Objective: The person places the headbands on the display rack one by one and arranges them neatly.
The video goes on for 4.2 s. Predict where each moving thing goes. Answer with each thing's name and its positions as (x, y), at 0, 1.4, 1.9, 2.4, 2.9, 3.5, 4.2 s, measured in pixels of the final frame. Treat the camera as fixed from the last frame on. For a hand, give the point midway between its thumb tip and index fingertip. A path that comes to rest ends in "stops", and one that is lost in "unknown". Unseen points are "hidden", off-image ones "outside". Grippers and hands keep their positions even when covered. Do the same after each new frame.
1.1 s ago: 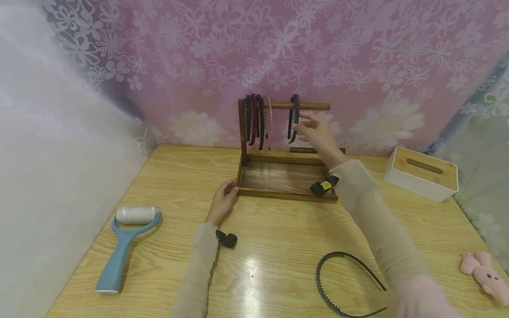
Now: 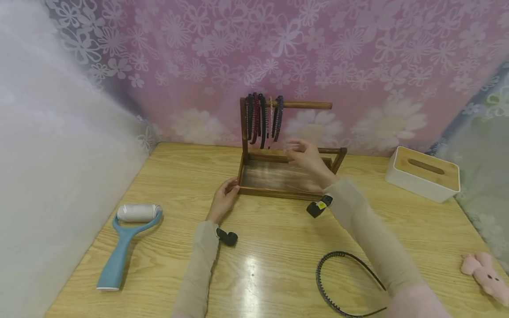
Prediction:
blue patterned toothed headband: (319, 281) (319, 281) (320, 273) (348, 239) (364, 202) (369, 140) (336, 114)
right hand: (290, 146) (330, 283) (326, 281) (349, 234) (368, 192) (375, 132) (344, 105)

